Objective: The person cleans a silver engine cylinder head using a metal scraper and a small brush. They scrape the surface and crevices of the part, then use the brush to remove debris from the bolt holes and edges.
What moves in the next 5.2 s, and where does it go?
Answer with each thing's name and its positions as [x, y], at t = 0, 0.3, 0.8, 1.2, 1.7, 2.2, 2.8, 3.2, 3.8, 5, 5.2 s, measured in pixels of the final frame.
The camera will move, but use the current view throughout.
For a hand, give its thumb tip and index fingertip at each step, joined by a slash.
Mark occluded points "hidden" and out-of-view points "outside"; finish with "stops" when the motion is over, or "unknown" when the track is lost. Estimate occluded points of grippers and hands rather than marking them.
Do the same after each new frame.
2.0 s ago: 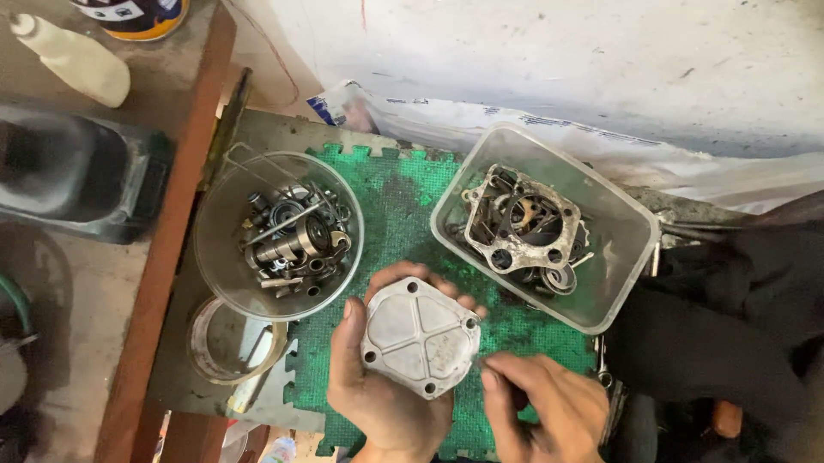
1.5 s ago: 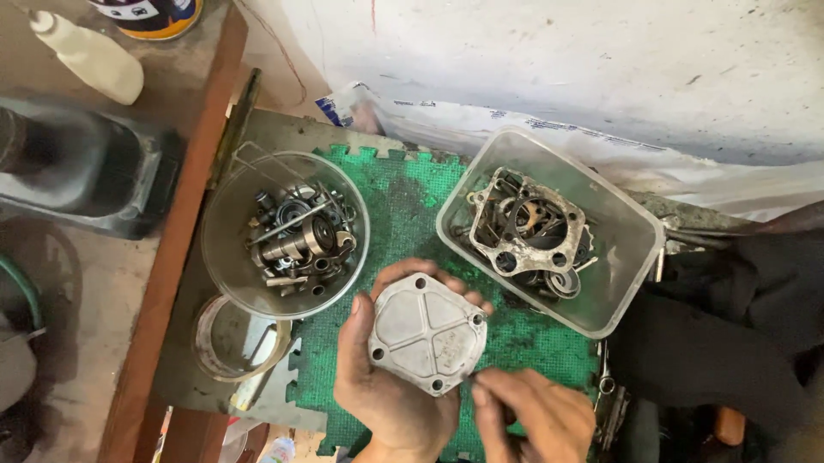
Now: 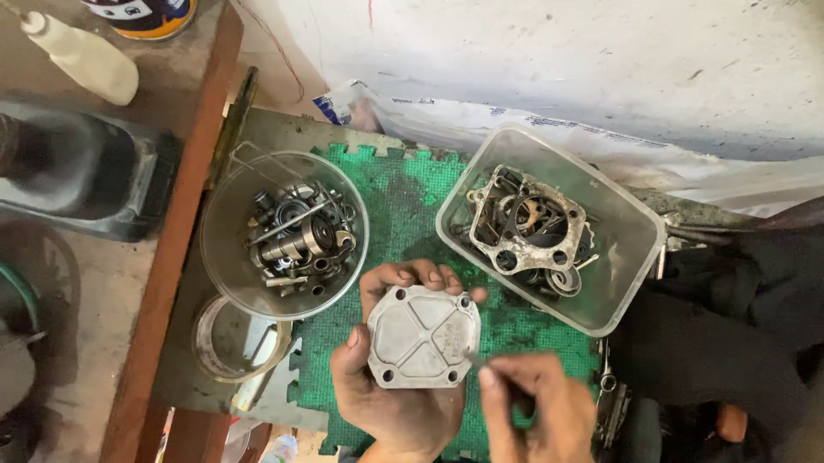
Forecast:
silver cylinder head cover: [424, 337] [423, 340] [423, 341] [419, 364] [420, 362] [423, 353] [432, 353] [423, 357] [421, 353] [453, 368] [452, 402]
small metal scraper blade: [476, 361] [466, 383] [466, 403] [465, 391] [465, 396] [465, 401] [459, 402] [466, 378] [467, 386] [503, 365] [492, 403]
left hand: [354, 336]/[404, 286] [357, 338]/[405, 288] [353, 349]/[394, 293] [354, 397]/[392, 339] [352, 382]/[396, 328] [351, 346]/[405, 308] [356, 341]/[419, 306] [355, 375]/[402, 316] [348, 357]/[399, 309] [388, 362]/[465, 289] [395, 395]/[472, 340]
right hand: [483, 380]/[495, 377] [479, 384]/[492, 382] [472, 396]/[488, 394] [476, 393]/[490, 392] [475, 394]/[491, 394] [482, 394]/[495, 392] [465, 403]/[481, 398] [472, 390]/[489, 388] [475, 393]/[489, 392] [511, 375]/[524, 361] [511, 404]/[523, 389]

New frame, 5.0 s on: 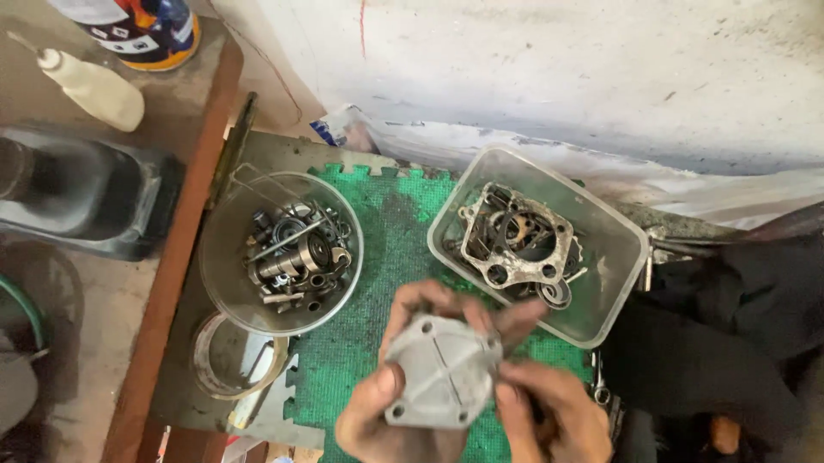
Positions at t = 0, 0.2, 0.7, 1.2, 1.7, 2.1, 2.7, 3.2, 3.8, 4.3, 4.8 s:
silver cylinder head cover: [442, 372] [441, 404] [440, 360] [420, 367] [433, 336] [425, 335] [442, 333] [471, 355] [443, 340] [430, 362] [436, 371]
small metal scraper blade: [496, 373] [487, 411] [461, 391] [496, 376] [482, 369] [473, 373] [499, 413] [503, 383] [492, 378] [473, 371] [485, 380]
left hand: [380, 368]/[453, 298] [387, 397]/[460, 346] [403, 344]/[479, 324] [369, 315]/[451, 295] [353, 291]/[435, 276] [354, 296]/[417, 274] [372, 311]/[423, 275] [403, 304]/[503, 296] [462, 354]/[444, 306] [472, 383]/[436, 326] [482, 394]/[443, 342]
right hand: [504, 382]/[516, 368] [505, 411]/[516, 396] [484, 407]/[478, 389] [510, 400]/[512, 381] [488, 389]/[498, 373] [481, 400]/[486, 381] [481, 427]/[483, 410] [506, 394]/[516, 380] [504, 384]/[513, 374] [493, 385]/[493, 376] [499, 393]/[497, 391]

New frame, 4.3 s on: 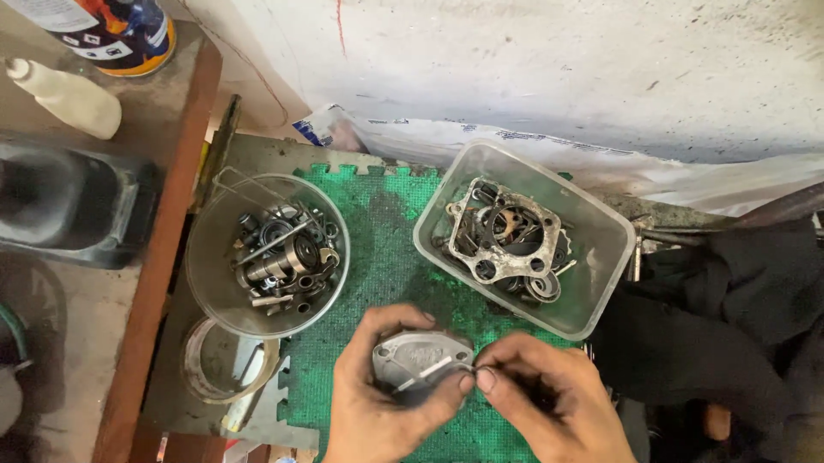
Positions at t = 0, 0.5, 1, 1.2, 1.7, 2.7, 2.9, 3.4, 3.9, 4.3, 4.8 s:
silver cylinder head cover: [422, 360] [428, 369] [429, 378] [433, 378] [435, 371] [429, 371] [447, 395] [440, 368] [417, 335] [422, 365] [417, 360]
small metal scraper blade: [467, 368] [480, 377] [482, 381] [483, 379] [490, 371] [484, 375] [548, 333] [494, 351] [465, 372] [470, 375] [460, 388]
left hand: [465, 380]/[429, 324] [475, 391]/[435, 340] [478, 393]/[442, 348] [481, 394]/[444, 351] [484, 385]/[444, 339] [477, 386]/[448, 344] [455, 363]/[461, 358] [468, 378]/[441, 315] [444, 348]/[370, 301] [415, 357]/[420, 306] [412, 348]/[413, 300]
right hand: [488, 382]/[488, 373] [493, 390]/[492, 387] [499, 392]/[499, 390] [500, 391]/[500, 391] [505, 380]/[508, 374] [500, 381]/[497, 368] [547, 347]/[547, 340] [503, 365]/[507, 349] [477, 389]/[477, 374] [486, 382]/[487, 367] [482, 395]/[486, 392]

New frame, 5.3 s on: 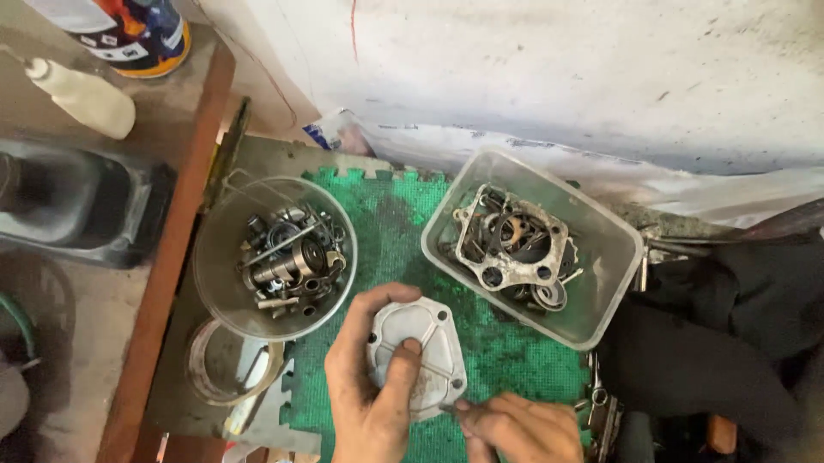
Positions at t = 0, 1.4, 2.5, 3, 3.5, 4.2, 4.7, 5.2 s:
silver cylinder head cover: [417, 358] [421, 358] [423, 361] [458, 417] [422, 393] [422, 406] [413, 390] [416, 406]
small metal scraper blade: [449, 409] [464, 390] hidden hidden [467, 408] hidden hidden [458, 425]
left hand: [410, 346]/[411, 299] [419, 348]/[435, 301] [422, 359]/[444, 314] [477, 413]/[458, 381] [412, 427]/[436, 336] [437, 402]/[420, 341] [316, 358]/[416, 324] [352, 341]/[448, 350]

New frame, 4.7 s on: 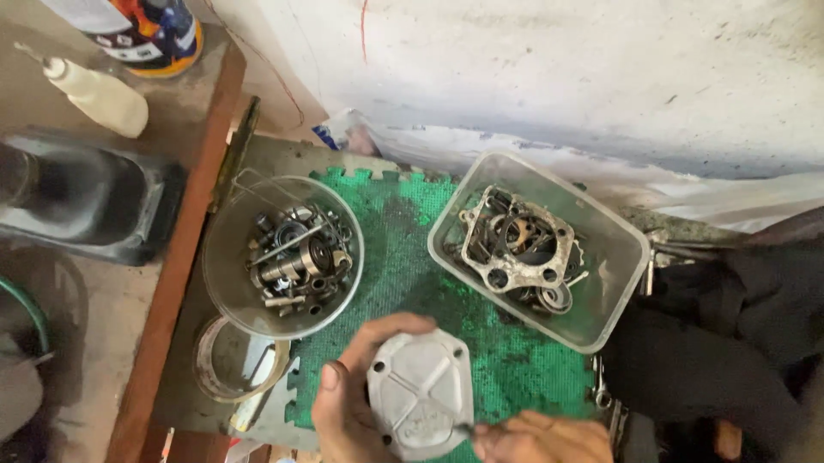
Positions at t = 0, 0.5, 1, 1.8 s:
silver cylinder head cover: [420, 394] [424, 408] [424, 397] [445, 377]
small metal scraper blade: hidden [464, 430] [476, 412] [495, 385]
left hand: [327, 360]/[423, 329] [363, 344]/[454, 355] [371, 343]/[451, 341] [471, 386]/[465, 329]

